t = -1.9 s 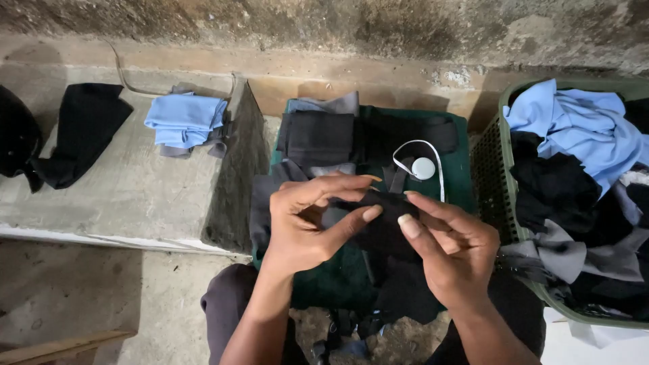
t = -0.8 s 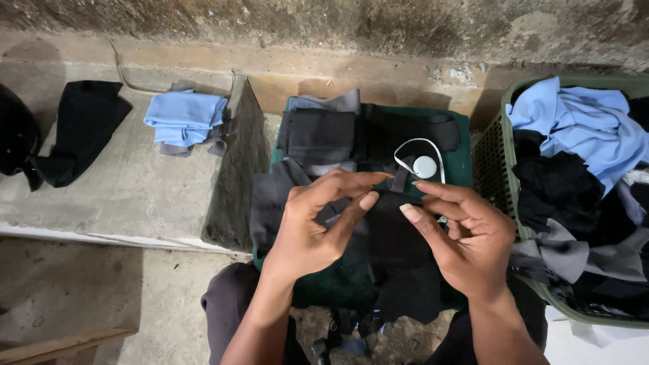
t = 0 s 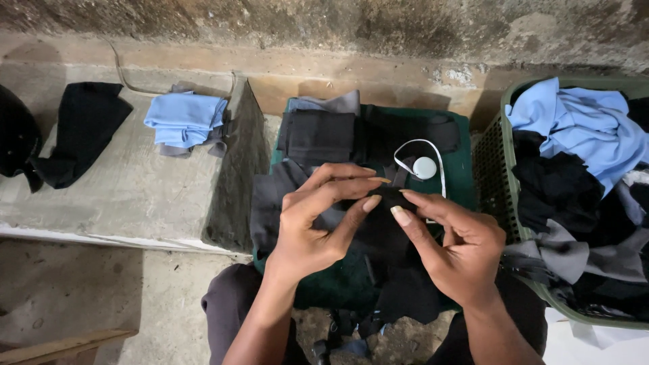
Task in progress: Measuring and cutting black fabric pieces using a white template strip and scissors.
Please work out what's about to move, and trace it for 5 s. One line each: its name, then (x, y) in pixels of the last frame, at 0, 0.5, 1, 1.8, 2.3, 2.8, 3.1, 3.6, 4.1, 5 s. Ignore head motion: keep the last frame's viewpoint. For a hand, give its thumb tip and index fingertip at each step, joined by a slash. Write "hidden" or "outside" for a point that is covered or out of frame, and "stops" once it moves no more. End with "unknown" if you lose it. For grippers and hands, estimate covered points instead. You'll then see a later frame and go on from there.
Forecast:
black fabric piece: (383, 228) (371, 225) (375, 233) (376, 233) (377, 236) (381, 247) (384, 247) (378, 230) (371, 223) (361, 221)
black-handled scissors: hidden hidden hidden hidden hidden hidden hidden (450, 238) (447, 237) (465, 207)
left hand: (372, 202)/(378, 186) (383, 205)/(372, 178) (379, 201)/(376, 208) (380, 200)/(380, 210) (378, 201)/(377, 215) (383, 218)/(388, 229) (395, 226)/(395, 224) (376, 200)/(375, 207) (356, 192)/(356, 204) (350, 189)/(347, 180)
right hand: (404, 221)/(410, 196) (394, 222)/(392, 211) (398, 216)/(402, 211) (398, 215)/(400, 212) (396, 218)/(398, 201) (386, 213)/(381, 212) (397, 209)/(392, 216) (444, 180)/(440, 177) (437, 257)/(455, 234) (431, 225)/(428, 200)

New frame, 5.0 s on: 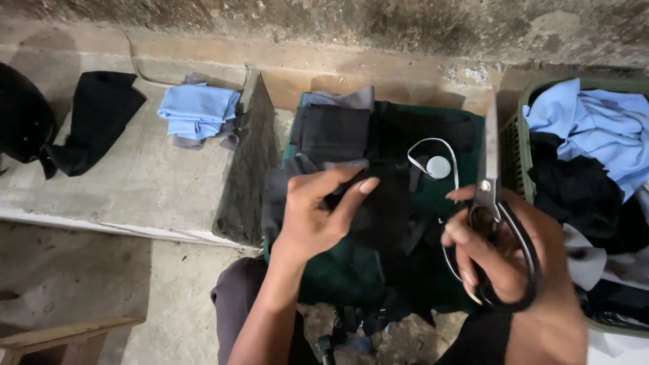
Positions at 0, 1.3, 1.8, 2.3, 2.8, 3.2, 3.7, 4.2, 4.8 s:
black fabric piece: (381, 218) (396, 258) (405, 263) (404, 264) (405, 267) (383, 246) (372, 247) (362, 249) (352, 252)
black-handled scissors: (491, 208) (437, 235) (444, 216) (449, 214) (443, 213) (470, 239) (449, 265) (426, 259) (418, 255)
left hand: (371, 185)/(368, 176) (420, 274)/(432, 238) (423, 262)/(400, 262) (421, 245)/(376, 242) (426, 254)/(392, 256) (373, 228)/(358, 233) (359, 233)/(343, 235) (365, 244)/(376, 237) (367, 235)/(366, 244)
right hand: (454, 225)/(450, 199) (414, 257)/(421, 241) (417, 239)/(430, 214) (426, 237)/(432, 211) (421, 236)/(428, 212) (508, 251)/(426, 244) (476, 264)/(406, 280) (450, 254)/(389, 274) (435, 250)/(378, 269)

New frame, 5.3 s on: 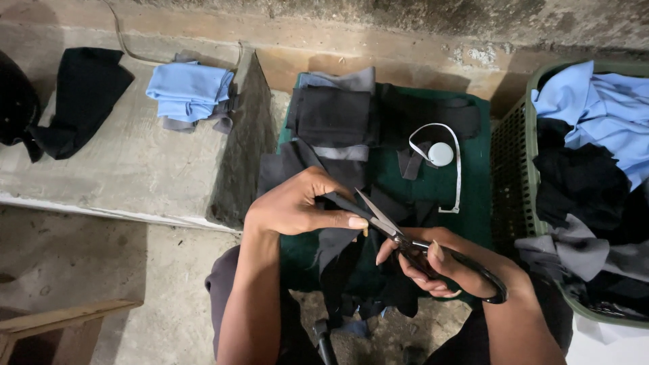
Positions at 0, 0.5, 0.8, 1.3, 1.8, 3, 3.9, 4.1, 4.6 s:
black fabric piece: (347, 245) (345, 246) (345, 246) (345, 248) (343, 248) (345, 252) (354, 257) stops
left hand: (364, 229)/(364, 230) (363, 232)/(373, 226) (364, 232)/(367, 233) (365, 233)/(365, 235) (370, 228)/(378, 226) (364, 241)/(369, 241) (367, 249)/(378, 245) stops
right hand: (426, 245)/(375, 262) (418, 248)/(383, 267) (414, 253)/(386, 268) (409, 255)/(387, 268) (398, 248)/(428, 276) (438, 244)/(379, 264) (437, 257)/(383, 272) (438, 257)/(383, 268) (420, 251)/(385, 270)

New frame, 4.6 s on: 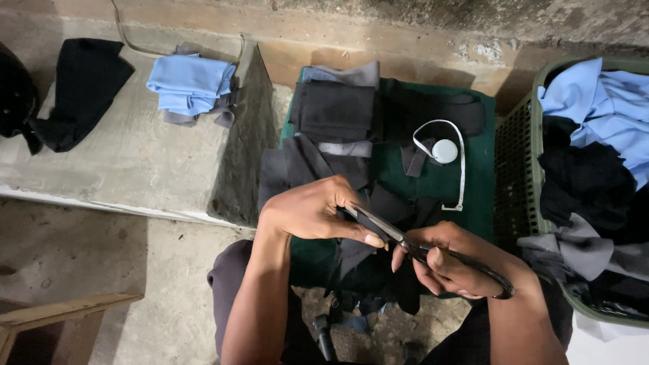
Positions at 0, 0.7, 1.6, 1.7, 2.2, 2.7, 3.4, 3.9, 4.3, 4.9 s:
black fabric piece: (359, 255) (360, 255) (365, 280) (365, 281) (365, 280) (366, 279) (380, 257) (378, 237) (392, 251) (405, 254)
black-handled scissors: (418, 251) (420, 251) (440, 287) (439, 287) (440, 285) (438, 283) (485, 185) (473, 202) (499, 272) (499, 272)
left hand: (376, 247)/(386, 243) (378, 247)/(390, 238) (391, 279)/(405, 271) (390, 276)/(403, 271) (385, 270)/(387, 267) (387, 271)/(397, 265) (399, 236)/(408, 225) (383, 196)/(390, 188) (409, 218)/(412, 172) (392, 225)/(373, 174)
right hand: (426, 250)/(389, 268) (427, 261)/(387, 268) (424, 333)/(397, 303) (435, 319)/(396, 302) (439, 295)/(404, 302) (428, 300)/(408, 299) (468, 184)/(494, 180) (460, 209)/(481, 206) (411, 236)/(419, 217) (510, 250)/(505, 248)

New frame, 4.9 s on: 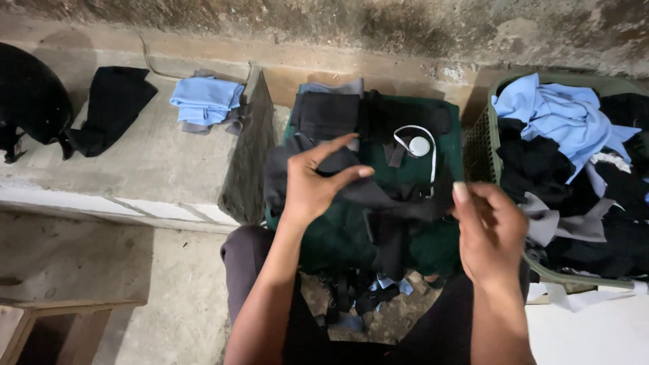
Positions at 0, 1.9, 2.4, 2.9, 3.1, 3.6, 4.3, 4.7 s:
black fabric piece: (383, 198) (417, 220) (413, 208) (366, 197) (355, 198) (348, 200) (353, 222) (347, 217)
left hand: (372, 172)/(356, 135) (365, 171)/(360, 157) (401, 211)/(365, 215) (359, 180)/(313, 193) (353, 186)/(318, 199) (340, 205)/(346, 199) (361, 209)/(359, 213) (355, 196)/(357, 203)
right hand: (459, 189)/(457, 191) outside outside outside outside/(640, 72) (479, 106)/(478, 113) (423, 190)/(422, 190) (415, 211)/(416, 209)

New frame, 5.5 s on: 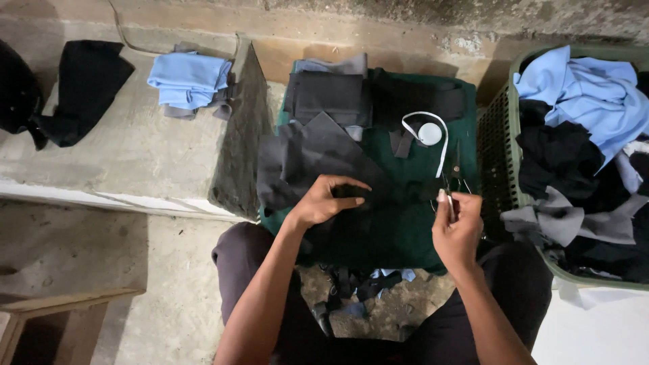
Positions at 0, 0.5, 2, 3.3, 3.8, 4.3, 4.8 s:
black fabric piece: (350, 215) (349, 219) (355, 218) (343, 206) (343, 211) (364, 220) (438, 187)
small white and metal tool: (449, 205) (395, 235) (410, 221) (433, 228) (434, 222) (435, 215) (436, 206)
left hand: (364, 199)/(368, 187) (360, 206)/(351, 207) (369, 191)/(369, 203) (342, 163)/(346, 185) (350, 172)/(353, 169) (390, 164)/(395, 161) (378, 210)/(376, 206)
right hand: (443, 201)/(451, 196) (401, 222)/(383, 231) (414, 199)/(394, 204) (417, 238)/(418, 234) (423, 177)/(440, 170) (398, 186)/(403, 179) outside/(644, 84)

